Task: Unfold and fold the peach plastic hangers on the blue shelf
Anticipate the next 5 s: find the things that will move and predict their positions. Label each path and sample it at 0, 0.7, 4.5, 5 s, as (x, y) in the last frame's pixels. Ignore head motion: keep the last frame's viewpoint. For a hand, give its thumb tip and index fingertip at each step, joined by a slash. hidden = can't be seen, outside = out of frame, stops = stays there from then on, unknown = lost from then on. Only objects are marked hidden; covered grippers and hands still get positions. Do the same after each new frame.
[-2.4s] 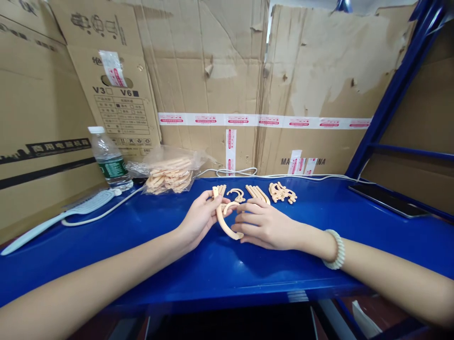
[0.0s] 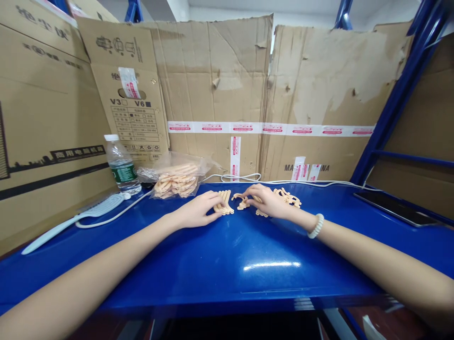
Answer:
peach plastic hanger arm: (216, 203) (216, 192) stops
left hand: (222, 213)/(227, 210) (236, 232)/(236, 207) (250, 244)/(257, 239) (246, 245)/(255, 241)
right hand: (246, 200)/(241, 198) (253, 222)/(250, 201) unknown

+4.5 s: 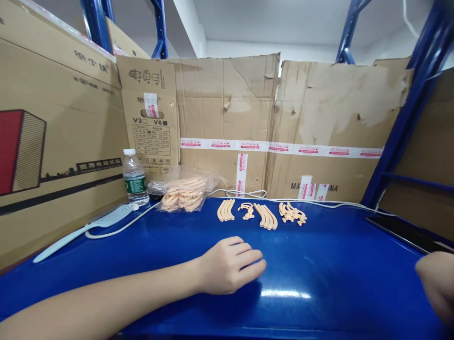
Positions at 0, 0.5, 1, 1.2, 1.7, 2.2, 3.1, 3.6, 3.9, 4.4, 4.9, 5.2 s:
peach plastic hanger arm: (220, 211) (220, 211) (220, 211) (220, 211) (220, 211) (220, 211) (220, 211) (220, 211) (220, 211) (219, 209) (240, 222) (237, 216)
peach plastic hanger hook: (248, 208) (248, 208) (248, 208) (248, 208) (248, 208) (248, 208) (248, 208) (248, 208) (252, 208) (257, 199) (257, 222) (256, 221)
left hand: (256, 270)/(264, 264) (252, 270)/(262, 266) (233, 235)/(240, 232) (221, 224)/(229, 215) (220, 222)/(225, 211) (219, 221)/(226, 217) (220, 221)/(226, 215) (220, 221)/(226, 212) (220, 221)/(226, 212) (222, 219)/(224, 223) (242, 230)/(247, 232) (242, 230)/(241, 220)

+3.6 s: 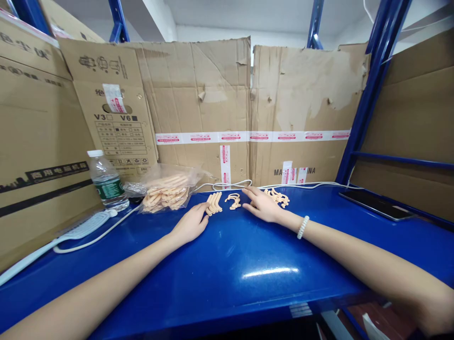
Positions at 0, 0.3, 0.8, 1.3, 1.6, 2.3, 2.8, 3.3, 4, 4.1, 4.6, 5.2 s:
peach plastic hanger arm: (209, 202) (209, 202) (203, 204) (223, 212) (220, 207) (208, 223) (211, 227) (212, 227) (211, 217) (212, 216) (210, 213) (210, 212)
peach plastic hanger hook: (235, 198) (235, 197) (240, 187) (240, 209) (238, 209) (243, 204) (239, 206) (240, 209) (241, 210) (241, 210) (232, 205) (232, 204)
left hand: (206, 215)/(212, 206) (205, 215)/(212, 206) (207, 213)/(210, 216) (226, 219)/(231, 221) (225, 220)/(224, 211) (231, 230)/(223, 230) (231, 232)/(224, 235) (233, 235)/(224, 238) (233, 232)/(225, 227) (233, 231)/(224, 225) (232, 226)/(223, 222) (233, 227)/(223, 219)
right hand: (244, 204)/(241, 192) (241, 199)/(234, 198) (238, 193)/(235, 191) (235, 214)/(235, 208) (239, 207)/(237, 208) (235, 220)/(236, 222) (234, 225)/(238, 225) (231, 232)/(238, 226) (230, 230)/(235, 228) (230, 229)/(235, 228) (246, 202)/(244, 195) (252, 201)/(249, 205)

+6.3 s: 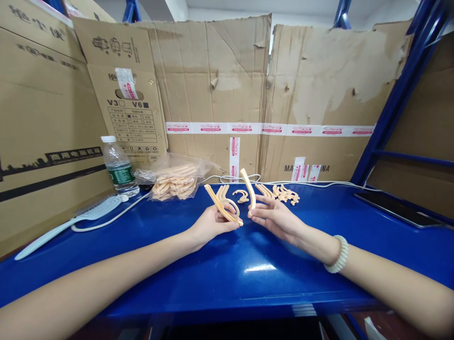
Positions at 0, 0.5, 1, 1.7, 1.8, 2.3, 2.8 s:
peach plastic hanger hook: (235, 206) (235, 210) (238, 210) (232, 211) (232, 212) (247, 202) (237, 204)
peach plastic hanger arm: (250, 192) (256, 203) (254, 205) (258, 205) (259, 206) (261, 206) (253, 202)
right hand: (251, 213)/(250, 197) (245, 228)/(245, 215) (244, 229)/(246, 222) (244, 226)/(245, 220) stops

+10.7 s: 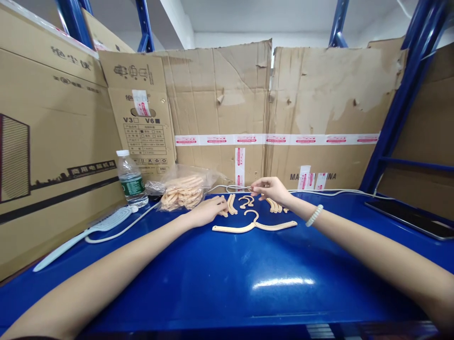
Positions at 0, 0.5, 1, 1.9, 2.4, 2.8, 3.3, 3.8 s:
peach plastic hanger arm: (223, 207) (240, 202) (235, 217) (229, 232) (228, 231) (227, 222) stops
peach plastic hanger hook: (252, 189) (259, 207) (269, 200) (258, 215) (261, 215) (261, 215) (251, 212) (245, 213)
left hand: (220, 210)/(227, 213) (245, 223)/(246, 224) (248, 236)/(237, 218) (250, 238)/(238, 240) (250, 239)/(238, 241) (249, 237)/(238, 234) (254, 243)/(243, 233) (254, 242)/(245, 234)
right hand: (252, 190)/(250, 189) (260, 211)/(262, 206) (259, 220)/(262, 214) (255, 235)/(254, 232) (251, 233)/(258, 231) (249, 234)/(255, 233) (260, 213)/(260, 210) (274, 210)/(269, 211)

